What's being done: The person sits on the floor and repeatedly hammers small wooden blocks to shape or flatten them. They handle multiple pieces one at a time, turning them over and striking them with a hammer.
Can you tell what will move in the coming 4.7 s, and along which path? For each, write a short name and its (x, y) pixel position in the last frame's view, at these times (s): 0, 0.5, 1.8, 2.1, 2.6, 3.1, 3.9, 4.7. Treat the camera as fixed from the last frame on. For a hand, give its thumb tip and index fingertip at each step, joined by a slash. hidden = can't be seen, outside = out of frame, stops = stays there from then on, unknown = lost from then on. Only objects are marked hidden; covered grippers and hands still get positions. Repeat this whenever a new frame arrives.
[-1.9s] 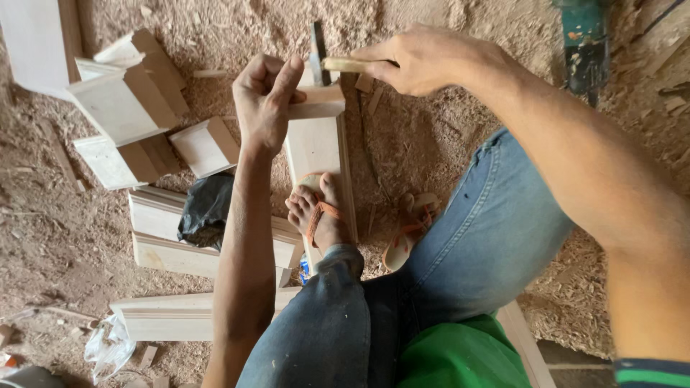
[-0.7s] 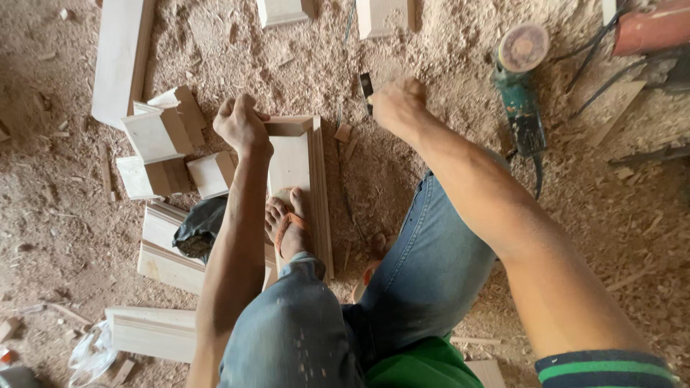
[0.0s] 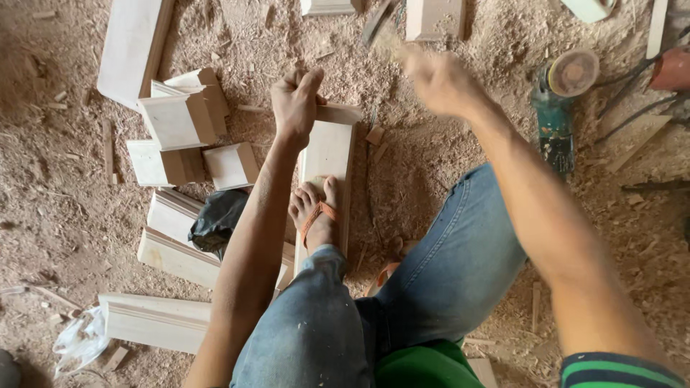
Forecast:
hammer with wooden handle: (388, 36) (334, 84) (444, 93) (442, 78) (442, 83) (452, 94) (345, 169) (431, 86)
long wooden board with angled end piece: (326, 167) (326, 167) (326, 167) (342, 164) (276, 106) (319, 201) (312, 205) (323, 224)
left hand: (317, 72)/(310, 96) (322, 70)/(316, 87) (361, 160)/(308, 128) (368, 184)/(315, 138) (308, 147)/(259, 83) (323, 228)/(316, 175) (318, 221)/(311, 178) (325, 265)/(298, 237)
right hand: (411, 70)/(403, 49) (364, 80)/(354, 71) (465, 109)/(470, 118) (458, 92)/(461, 105) (456, 92)/(463, 106) (480, 102)/(486, 107) (385, 182)/(370, 161) (457, 102)/(454, 95)

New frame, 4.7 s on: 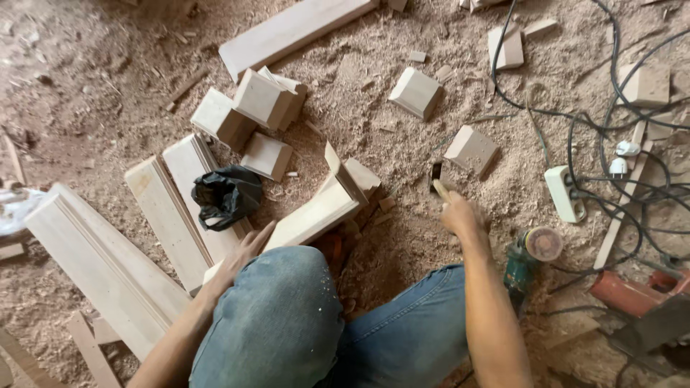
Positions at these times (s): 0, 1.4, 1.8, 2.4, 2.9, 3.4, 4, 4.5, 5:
long wooden board with angled end piece: (305, 221) outside (248, 65) stops
small beveled wooden block: (262, 99) (262, 99) (262, 99) (298, 133) (354, 180) (352, 194) (355, 183) stops
left hand: (279, 257)/(274, 221) (282, 58)/(267, 5) (292, 84)/(288, 46) (296, 127)/(304, 110) (349, 174)/(339, 161) (358, 224)/(330, 168) (371, 206)/(342, 151) (354, 199)/(325, 162) (240, 202)/(240, 199)
right hand: (450, 206)/(449, 202) (449, 197)/(451, 191) (446, 195)/(449, 190) (446, 201)/(455, 181) (444, 199)/(458, 184) (444, 200)/(457, 187) (444, 205)/(453, 192) (440, 209)/(450, 203) (444, 214)/(450, 195)

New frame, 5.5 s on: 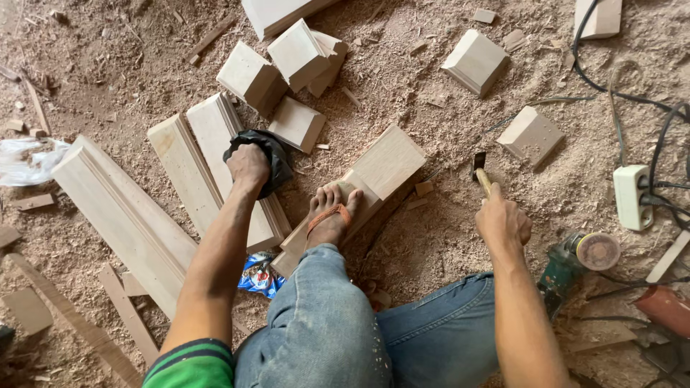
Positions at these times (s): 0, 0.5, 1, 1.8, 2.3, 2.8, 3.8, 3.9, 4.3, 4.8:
hammer with wooden handle: (482, 175) (488, 175) (496, 175) (464, 164) (466, 186) (462, 162) (465, 172) (464, 171) (465, 179) (472, 182)
left hand: (259, 154)/(257, 161) (328, 160)/(328, 156) (422, 149)/(425, 145) (416, 159)/(423, 147) (408, 162)/(420, 148) (413, 166)/(422, 154) (268, 157)/(267, 167) (269, 154)/(267, 166) (274, 146)/(274, 151) (400, 131)/(404, 129)
right hand: (490, 205)/(499, 185) (492, 203)/(498, 191) (498, 201)/(506, 187) (464, 191)/(471, 174) (453, 198)/(466, 175) (461, 189)/(477, 168) (471, 195)/(483, 182) (471, 195)/(481, 182) (471, 205)/(481, 192) (476, 210)/(484, 195)

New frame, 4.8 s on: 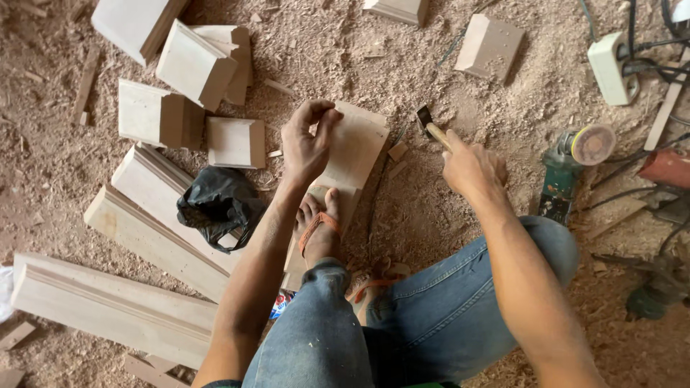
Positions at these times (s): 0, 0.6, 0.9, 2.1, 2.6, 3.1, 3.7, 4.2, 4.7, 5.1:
hammer with wooden handle: (432, 128) (433, 129) (434, 128) (363, 123) (359, 141) (377, 119) (405, 124) stops
small beveled wooden block: (350, 145) (351, 146) (352, 144) (353, 146) (354, 152) (349, 155) (327, 142) (347, 113) stops
left hand: (331, 113)/(334, 108) (335, 114)/(335, 106) (336, 114)/(336, 104) (336, 121)/(335, 109) (340, 123)/(343, 118) (339, 125)/(341, 115) (325, 110)/(325, 117) (338, 98)/(334, 72) (339, 101)/(327, 76) (341, 102)/(329, 77)
right hand: (448, 156)/(451, 134) (449, 159)/(452, 137) (446, 155)/(447, 141) (380, 159)/(384, 127) (382, 166)/(383, 140) (391, 148)/(399, 117) (361, 167)/(380, 127) (360, 126)/(365, 106) (362, 127)/(374, 105) (364, 127)/(378, 105)

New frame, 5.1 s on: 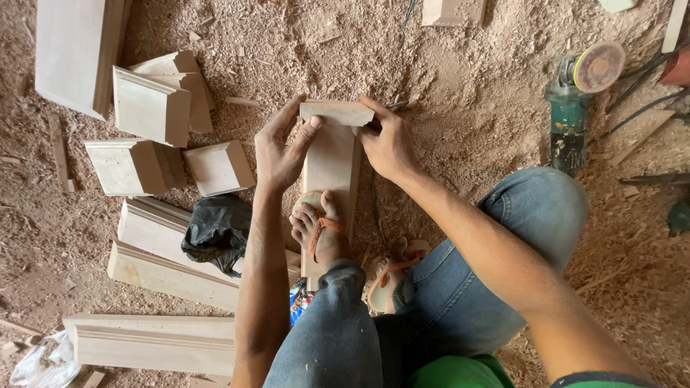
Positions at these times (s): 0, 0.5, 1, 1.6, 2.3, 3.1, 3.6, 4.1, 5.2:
hammer with wooden handle: (395, 107) (395, 107) (395, 107) (395, 107) (395, 107) (383, 118) (371, 62) outside (361, 79)
left hand: (317, 121)/(299, 94) (322, 121)/(304, 95) (322, 121)/(305, 95) (324, 123)/(306, 98) (345, 111)/(337, 82) (331, 104)/(331, 103) (331, 109)/(329, 108) (321, 117)/(325, 115) (275, 50)/(286, 48)
right hand: (355, 126)/(362, 98) (363, 138)/(366, 97) (359, 140)/(364, 98) (354, 130)/(360, 99) (359, 123)/(352, 113) (394, 140)/(402, 141) (409, 50)/(384, 40) (424, 25)/outside (383, 106)/(366, 85)

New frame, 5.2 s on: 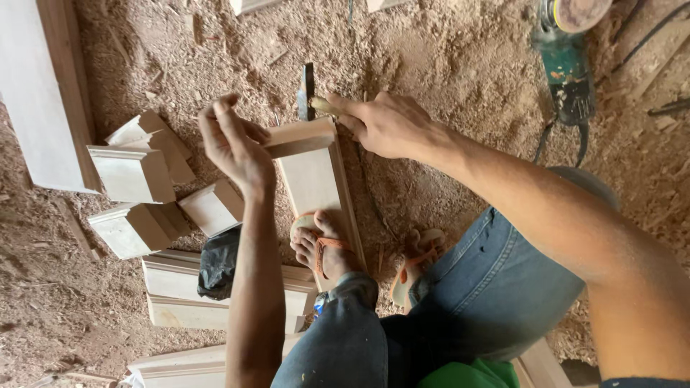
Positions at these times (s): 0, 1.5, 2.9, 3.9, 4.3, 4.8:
hammer with wooden handle: (319, 102) (283, 101) hidden hidden hidden (323, 99)
small beveled wooden block: (299, 138) (298, 131) (320, 135) (312, 128) stops
left hand: (219, 109)/(233, 101) (221, 120)/(238, 114) (300, 133)/(296, 131) (300, 132)/(299, 132) (299, 127)/(297, 127) (293, 125)/(291, 127)
right hand: (351, 120)/(331, 103) (324, 82)/(302, 71) (323, 92)/(317, 84) (355, 68)/(351, 62) (359, 46)/(364, 52) (339, 79)/(328, 73)

